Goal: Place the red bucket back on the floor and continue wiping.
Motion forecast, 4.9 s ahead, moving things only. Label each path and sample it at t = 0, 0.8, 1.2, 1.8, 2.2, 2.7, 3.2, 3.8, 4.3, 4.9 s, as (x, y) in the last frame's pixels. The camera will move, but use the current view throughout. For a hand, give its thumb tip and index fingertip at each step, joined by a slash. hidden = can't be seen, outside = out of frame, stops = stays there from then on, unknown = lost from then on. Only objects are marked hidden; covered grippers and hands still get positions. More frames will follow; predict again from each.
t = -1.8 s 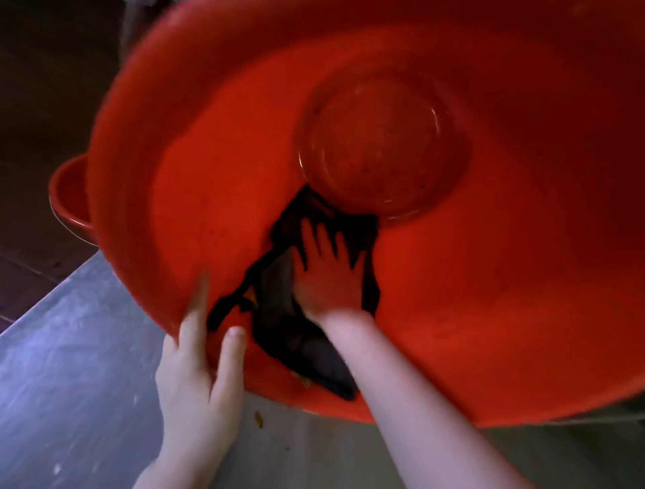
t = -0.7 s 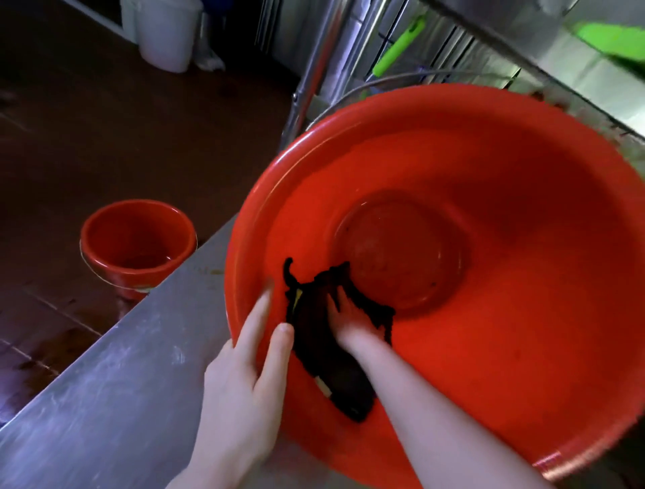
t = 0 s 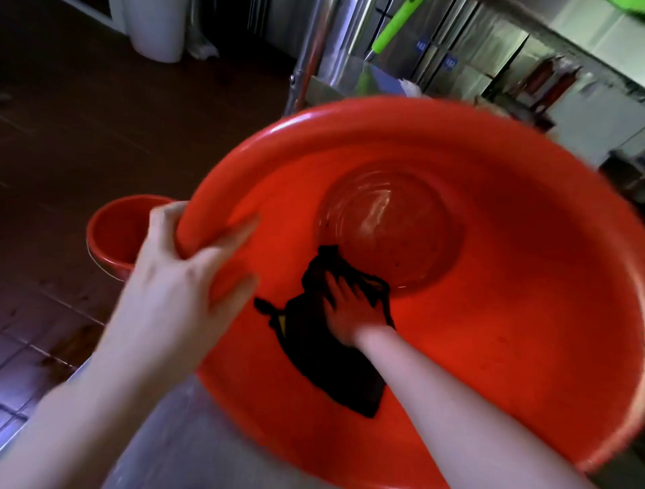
large red bucket with green handle grip: (413, 277) (389, 256) (393, 255) (407, 262) (391, 235) (384, 234) (397, 262) (436, 255) (422, 247) (460, 232)
dark gray cleaning cloth: (331, 328) (335, 299) (310, 328) (370, 304) (340, 293) (315, 299) (349, 313) (328, 303) (357, 356) (458, 227)
left hand: (252, 279)/(247, 227) (265, 327)/(261, 288) (270, 321)/(266, 293) (291, 320)/(292, 287) (282, 322)/(271, 287) (276, 319)/(261, 286) (261, 293)/(260, 260) (289, 304)/(291, 251) (231, 232)/(263, 147) (346, 99)/(411, 53)
right hand: (323, 294)/(329, 271) (330, 265)/(346, 252) (307, 288)/(325, 262) (358, 277)/(375, 261) (330, 263)/(346, 249) (305, 266)/(321, 242) (334, 282)/(347, 262) (313, 272)/(324, 251) (380, 344)/(361, 322) (480, 211)/(496, 192)

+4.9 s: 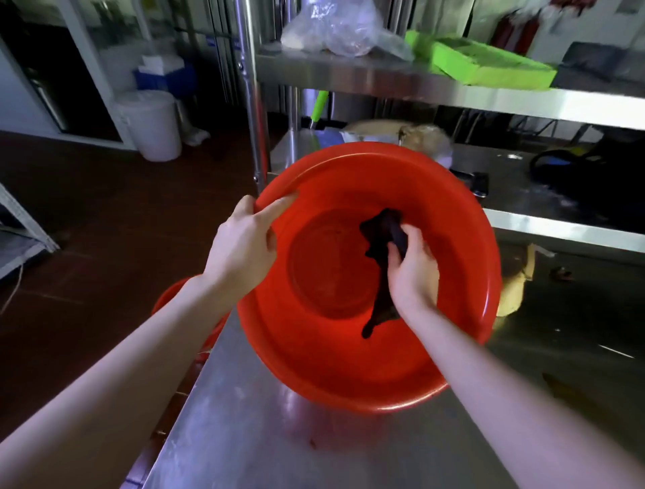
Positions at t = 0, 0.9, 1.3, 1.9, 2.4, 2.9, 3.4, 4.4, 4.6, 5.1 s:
large red bucket with green handle grip: (363, 274) (374, 242) (371, 246) (370, 245) (379, 248) (376, 247) (388, 250) (379, 249) (386, 252) (394, 252)
dark gray cleaning cloth: (385, 257) (319, 259) (360, 271) (317, 271) (342, 250) (347, 294) (373, 271) (367, 281) (351, 283) (353, 252)
left hand: (267, 226)/(294, 187) (274, 211)/(301, 171) (273, 209)/(300, 170) (267, 213)/(290, 173) (276, 218)/(296, 177) (274, 226)/(294, 183) (287, 219)/(312, 179) (278, 229)/(299, 188) (284, 225)/(306, 187) (293, 225)/(313, 188)
right hand: (394, 243)/(403, 224) (310, 286)/(293, 256) (343, 279)/(364, 252) (313, 292)/(295, 292) (322, 255)/(326, 225) (326, 295)/(357, 276) (366, 285)/(365, 252) (369, 306)/(356, 306) (353, 310)/(337, 309) (347, 251)/(360, 224)

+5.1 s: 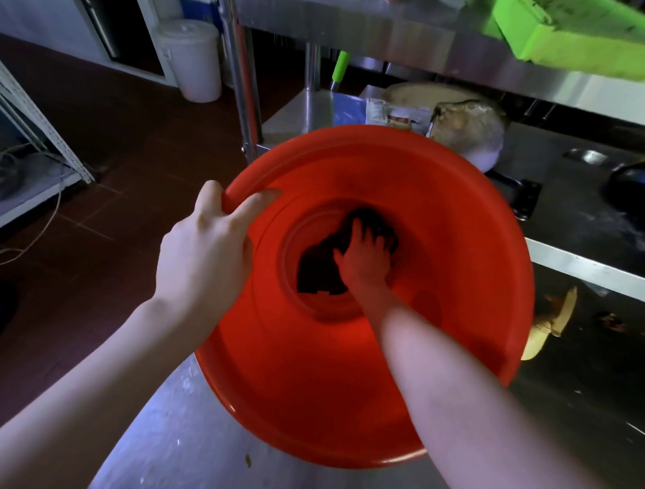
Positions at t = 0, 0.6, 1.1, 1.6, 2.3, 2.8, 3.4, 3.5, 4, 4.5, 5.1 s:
large red bucket with green handle grip: (363, 290) (359, 290) (355, 293) (353, 288) (309, 302) (301, 336) (193, 358) (178, 372) (149, 378) (124, 367) (91, 380)
dark gray cleaning cloth: (345, 254) (294, 301) (359, 260) (342, 294) (392, 288) (597, 338) (394, 425) (224, 355) (119, 347) (282, 376) (291, 372)
left hand: (237, 234)/(269, 188) (234, 232)/(267, 185) (223, 236)/(259, 190) (214, 261)/(236, 209) (234, 296)/(216, 258) (373, 451)/(412, 376) (162, 329)/(163, 260) (101, 313)/(95, 246) (44, 259)/(72, 238) (64, 295)/(58, 232) (34, 356)/(36, 284)
right hand: (337, 252)/(360, 221) (285, 294)/(297, 294) (358, 253)/(353, 222) (321, 309)/(317, 312) (433, 304)/(393, 257) (642, 352)/outside (441, 389)/(495, 327) (236, 343)/(261, 259) (44, 332)/(111, 278) (274, 336)/(317, 311) (291, 317)/(327, 297)

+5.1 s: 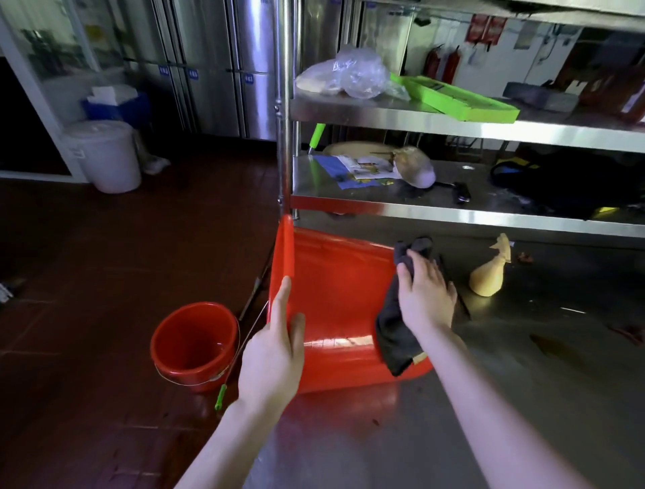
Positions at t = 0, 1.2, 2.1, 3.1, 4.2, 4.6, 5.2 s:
large red bucket with green handle grip: (348, 311) (361, 324) (362, 332) (357, 341) (366, 329) (363, 330) (322, 320)
dark gray cleaning cloth: (411, 305) (339, 306) (362, 325) (391, 305) (339, 309) (398, 306) (378, 320)
left hand: (301, 316)/(286, 274) (283, 277)/(283, 247) (298, 248)/(300, 224) (280, 335)/(279, 295) (288, 292)/(291, 262) (295, 329)/(297, 293) (254, 276)/(242, 249)
right hand: (404, 268)/(412, 255) (311, 281)/(316, 253) (337, 306)/(347, 276) (373, 252)/(376, 252) (310, 288)/(315, 260) (380, 252)/(383, 252) (361, 304)/(376, 280)

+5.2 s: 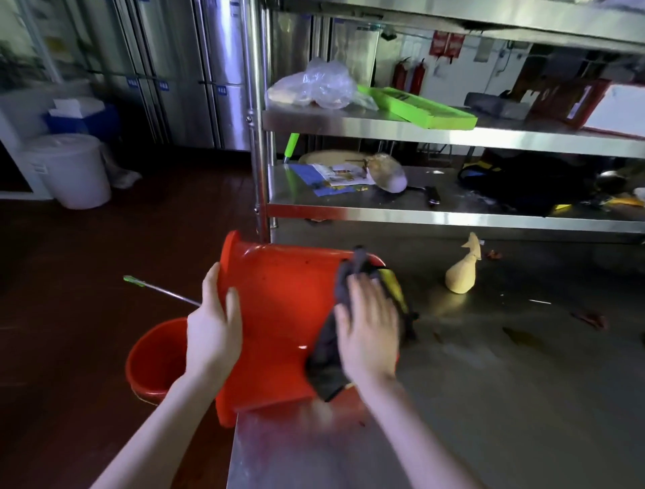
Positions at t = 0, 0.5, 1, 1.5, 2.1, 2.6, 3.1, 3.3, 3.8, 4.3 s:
large red bucket with green handle grip: (302, 325) (316, 321) (344, 324) (333, 328) (336, 342) (342, 341) (350, 338) (349, 344) (354, 332) (360, 328)
dark gray cleaning cloth: (358, 321) (287, 313) (322, 305) (395, 314) (315, 320) (406, 325) (360, 327) (420, 331) (328, 326) (339, 313)
left hand: (232, 284)/(219, 258) (236, 299)/(224, 269) (268, 328)/(259, 288) (265, 334)/(255, 294) (259, 256)/(239, 250) (284, 331)/(269, 294) (277, 258)/(275, 241) (280, 293)/(280, 264) (289, 245)/(282, 227) (290, 298)/(288, 265)
right hand: (341, 306)/(354, 282) (258, 300)/(259, 269) (292, 274)/(296, 253) (379, 265)/(380, 258) (288, 293)/(297, 266) (393, 279)/(396, 270) (339, 303)/(345, 279) (424, 280)/(427, 278) (297, 319)/(301, 286) (309, 292)/(311, 267)

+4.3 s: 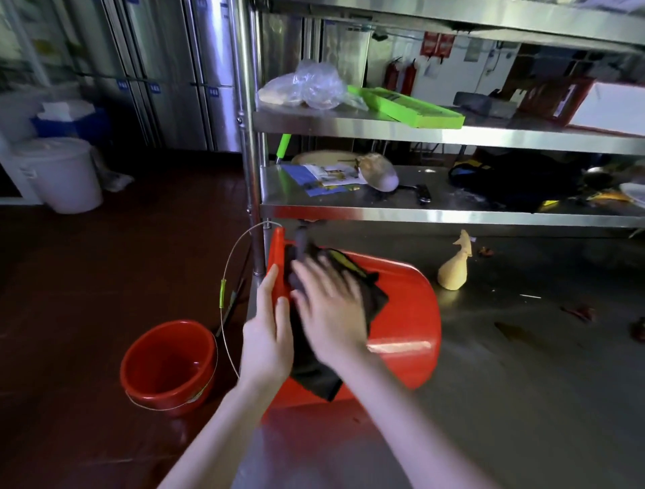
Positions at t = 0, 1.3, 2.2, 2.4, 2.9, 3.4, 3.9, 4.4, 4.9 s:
large red bucket with green handle grip: (351, 325) (340, 336) (333, 340) (328, 347) (325, 347) (319, 337) (316, 348) (313, 351) (324, 355)
dark gray cleaning cloth: (331, 311) (401, 327) (302, 316) (296, 339) (353, 311) (391, 317) (299, 327) (378, 319) (308, 334)
left hand: (281, 297)/(278, 265) (276, 346)/(272, 303) (256, 309)/(238, 267) (263, 240)/(227, 214) (265, 322)/(241, 283) (250, 337)/(238, 301) (248, 255)/(199, 202) (255, 357)/(204, 286) (242, 353)/(220, 285)
right hand: (300, 290)/(302, 266) (400, 282)/(406, 272) (272, 294)/(274, 269) (262, 331)/(265, 296) (331, 262)/(332, 258) (392, 268)/(395, 270) (254, 318)/(255, 284) (358, 266)/(367, 274) (273, 319)/(275, 289)

